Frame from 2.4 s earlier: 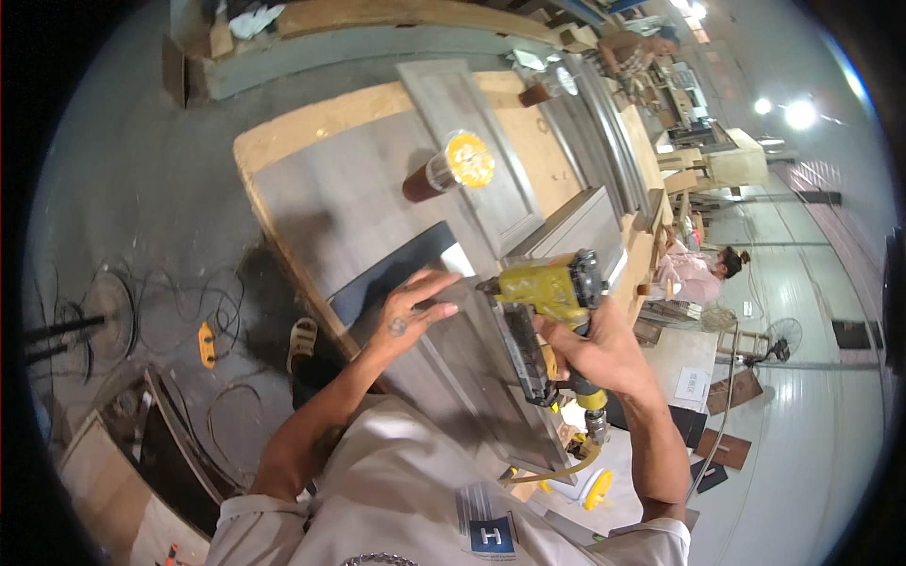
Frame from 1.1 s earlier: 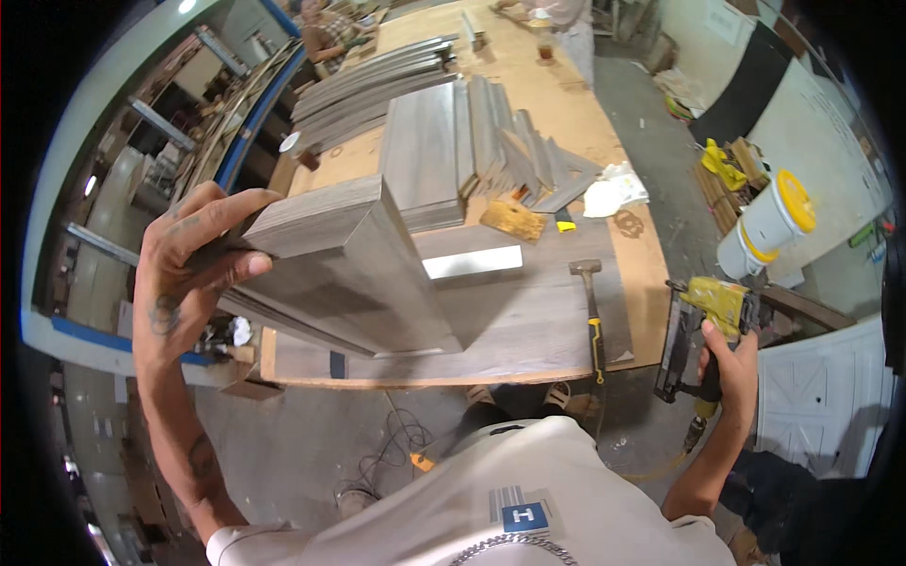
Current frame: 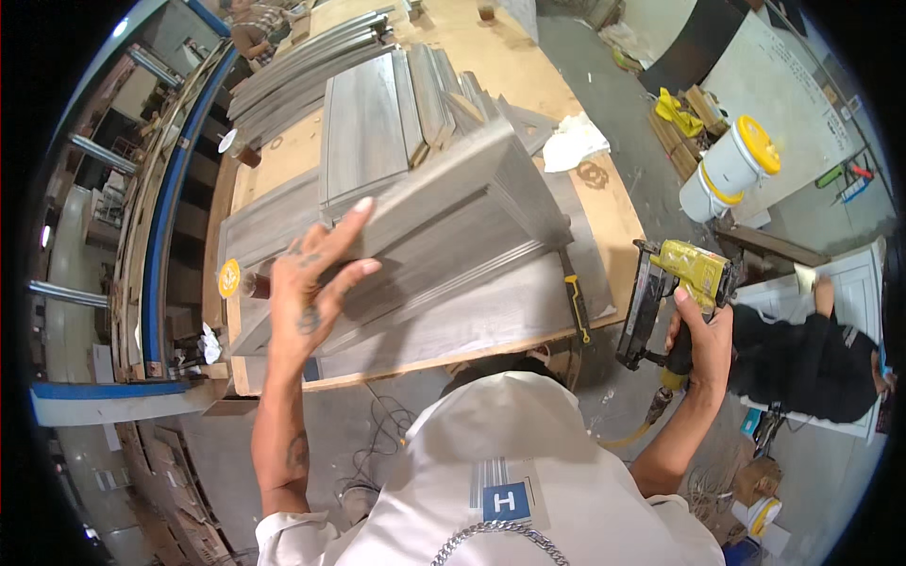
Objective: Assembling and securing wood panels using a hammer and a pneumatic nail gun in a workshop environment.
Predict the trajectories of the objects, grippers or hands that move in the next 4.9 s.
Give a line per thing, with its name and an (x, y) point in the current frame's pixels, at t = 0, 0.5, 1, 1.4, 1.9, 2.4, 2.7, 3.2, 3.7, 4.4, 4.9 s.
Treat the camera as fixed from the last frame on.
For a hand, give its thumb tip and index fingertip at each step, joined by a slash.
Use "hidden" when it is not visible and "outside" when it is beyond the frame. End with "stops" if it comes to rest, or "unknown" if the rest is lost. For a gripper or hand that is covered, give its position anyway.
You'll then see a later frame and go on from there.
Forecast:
yellow pneumatic nail gun: (679, 283) (676, 282) (655, 239) (635, 216) (625, 212) (626, 211) (626, 208) (624, 212) (630, 226) (273, 309) (249, 315)
grey framed cabinet door: (425, 241) (445, 292) (440, 306) (436, 302) (429, 302) (429, 300) (426, 300) (419, 291) (415, 302) (348, 353) (344, 347)
left hand: (371, 273)/(359, 206) (468, 284)/(493, 252) (510, 281)/(559, 253) (524, 274)/(553, 241) (540, 262)/(545, 238) (543, 264)/(543, 239) (545, 262)/(546, 236) (540, 267)/(549, 237) (375, 322)/(373, 299) (311, 333)/(298, 318) (314, 334)/(305, 319)
right hand: (681, 290)/(680, 295) (675, 292)/(675, 292) (656, 259)/(658, 242) (636, 237)/(648, 236) (625, 231)/(644, 223) (628, 234)/(642, 218) (628, 231)/(639, 226) (635, 235)/(649, 228) (624, 251)/(647, 253) (277, 324)/(277, 302) (252, 331)/(252, 308)

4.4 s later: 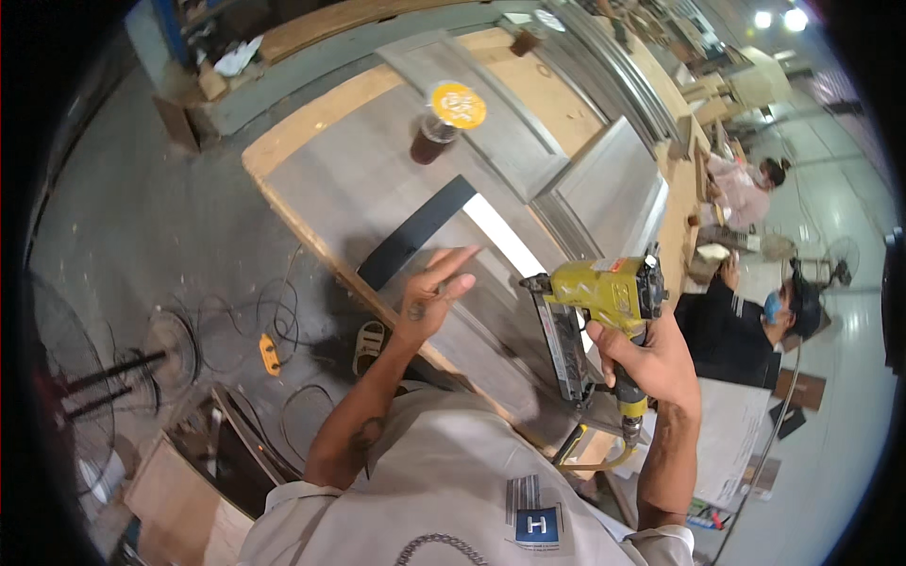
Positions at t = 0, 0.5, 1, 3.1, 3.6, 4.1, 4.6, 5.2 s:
yellow pneumatic nail gun: (595, 304) (567, 263) (575, 267) (553, 258) (657, 485) (609, 436) (605, 442) (605, 442)
grey framed cabinet door: (495, 347) (515, 349) (520, 356) (504, 367) (525, 347) (508, 327) (524, 348) (512, 362)
left hand: (475, 280)/(472, 246) (480, 288)/(479, 259) (482, 295)/(481, 266) (447, 278)/(447, 259) (446, 201)/(452, 199) (437, 183)/(438, 173) (439, 206)/(406, 182) (448, 246)/(412, 216)
right hand: (595, 328)/(599, 303) (567, 289)/(568, 257) (576, 295)/(582, 290) (575, 320)/(585, 307) (647, 488)/(652, 485) (593, 431)/(612, 428) (585, 411)/(600, 403) (572, 428)/(583, 423)

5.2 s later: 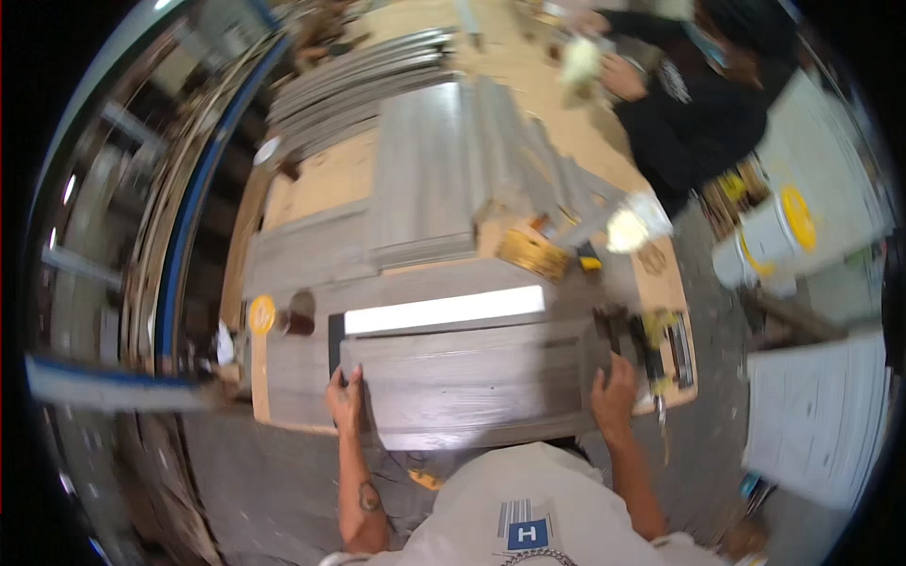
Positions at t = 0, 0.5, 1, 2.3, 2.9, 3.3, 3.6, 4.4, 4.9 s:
grey framed cabinet door: (474, 385) (468, 371) (472, 364) (464, 367) (460, 376) (468, 367) (471, 368) (302, 268) (311, 249)
left hand: (362, 367)/(343, 367) (384, 395)/(364, 398) (404, 410)/(382, 423) (381, 413)/(386, 413) (369, 408)/(345, 406) (404, 406)/(385, 403) (396, 417)/(388, 417) (174, 320)/(178, 309) (239, 288)/(243, 299)
right hand: (603, 372)/(614, 356) (595, 383)/(610, 358) (604, 362)/(614, 339) (580, 356)/(605, 338) (592, 354)/(618, 331) (607, 366)/(631, 343) (609, 363)/(634, 348) (522, 248)/(511, 247) (367, 221)/(392, 216)

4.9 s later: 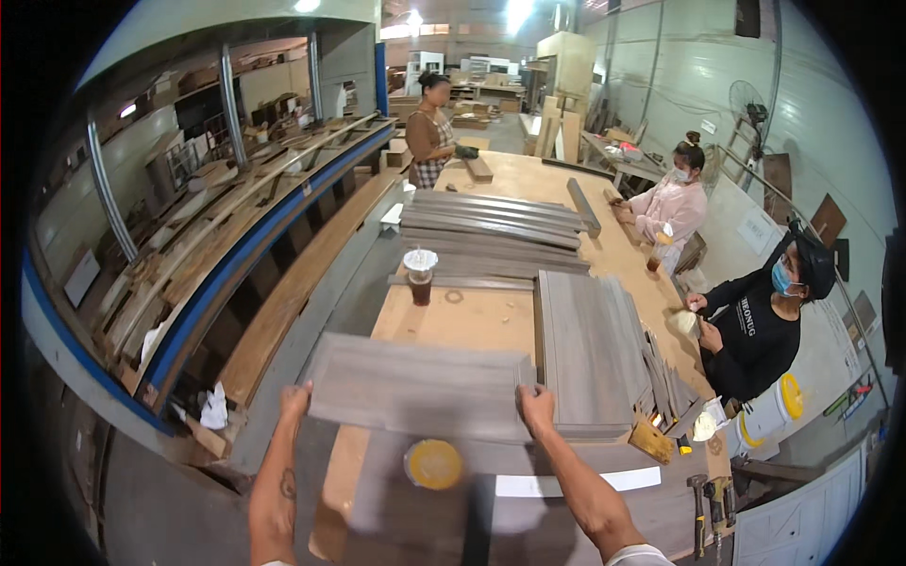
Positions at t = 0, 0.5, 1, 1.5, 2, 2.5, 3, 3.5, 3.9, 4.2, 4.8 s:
flat grey wood panel: (578, 351) (578, 351) (578, 351) (578, 351) (578, 351) (578, 351) (565, 348) (573, 378) (604, 425) (629, 446) (558, 421)
left hand: (299, 386)/(293, 397) (326, 398)/(315, 395) (336, 397)/(325, 391) (334, 392)/(324, 381) (339, 391)/(327, 380) (337, 377)/(324, 364) (542, 412)/(518, 406) (516, 441)/(503, 447) (575, 503)/(553, 481) (532, 552)/(510, 542) outside/(367, 542)
right hand: (512, 386)/(526, 386) (511, 398)/(528, 394) (498, 447)/(509, 432) (489, 445)/(492, 426) (493, 445)/(494, 425) (562, 448)/(566, 432) (583, 437)/(597, 413) (595, 446)/(597, 446) (628, 459)/(618, 467) (662, 422)/(650, 425) (678, 348)/(657, 344)

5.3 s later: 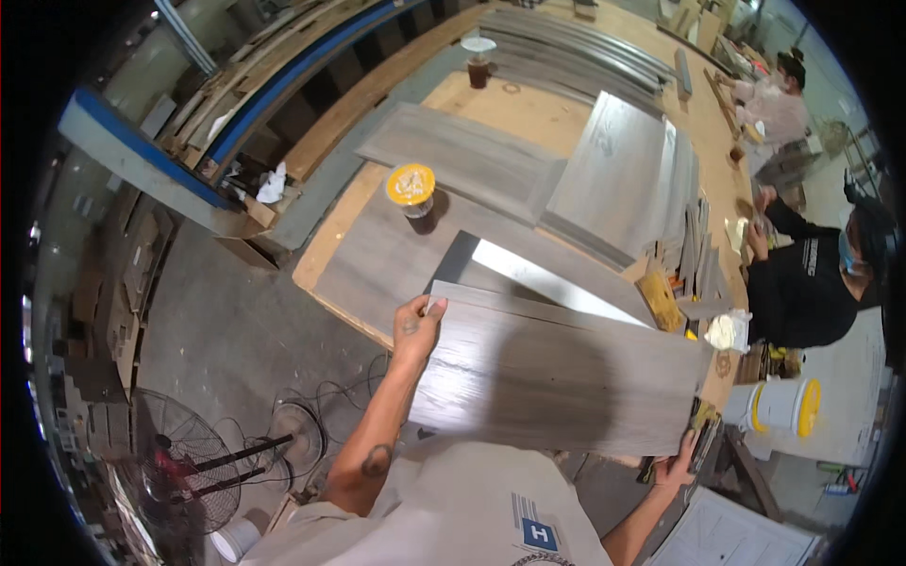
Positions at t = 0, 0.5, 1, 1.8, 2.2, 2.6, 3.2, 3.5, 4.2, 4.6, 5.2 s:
flat grey wood panel: (552, 375) (552, 369) (553, 376) (612, 234) (602, 203) (629, 159) (617, 192) (615, 178) (611, 169) stops
short mitered wood strip: hidden hidden hidden hidden hidden hidden hidden hidden (674, 240) (690, 285) (494, 312)
left hand: (443, 298)/(443, 300) (477, 278)/(473, 279) (422, 309)/(437, 293) (572, 248)/(571, 240) (534, 268)/(529, 273) (589, 222)/(575, 212) (609, 294)/(624, 259) (581, 268)/(598, 245) (588, 278)/(584, 269) (517, 353)/(514, 349) (483, 354)/(467, 333)
right hand: (692, 430)/(683, 420) (642, 448)/(635, 465) (683, 439)/(686, 422) (613, 334)/(622, 327) (592, 312)/(596, 306) (573, 300)/(580, 288) (633, 231)/(634, 227) (646, 260)/(642, 254) (673, 261)/(683, 267) (680, 298)/(674, 297) (485, 344)/(483, 344)

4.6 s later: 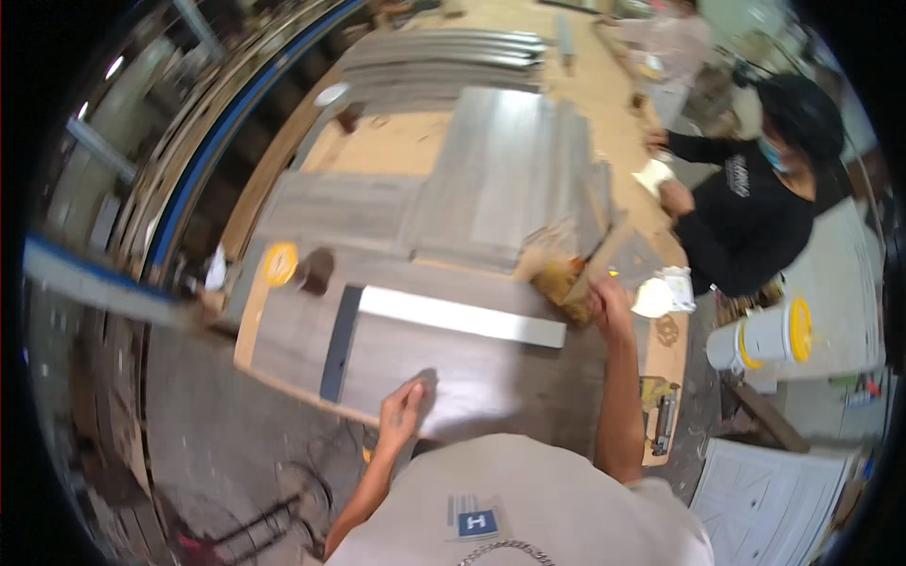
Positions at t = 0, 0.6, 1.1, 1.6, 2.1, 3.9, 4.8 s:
short mitered wood strip: (602, 262) (396, 351) (362, 361) stops
long mitered wood strip: hidden hidden hidden hidden hidden (519, 376) (474, 332)
left hand: (422, 385)/(424, 380) (396, 392)/(379, 375) (377, 411)/(369, 393) (361, 402)/(362, 384) (354, 400)/(350, 383) (485, 379)/(506, 361) (457, 345)/(463, 328)
right hand: (590, 281)/(585, 280) (395, 382)/(398, 381) (383, 373)/(374, 350) (380, 362)/(372, 340) (387, 345)/(384, 325) (546, 395)/(549, 369) (532, 361)/(536, 341)

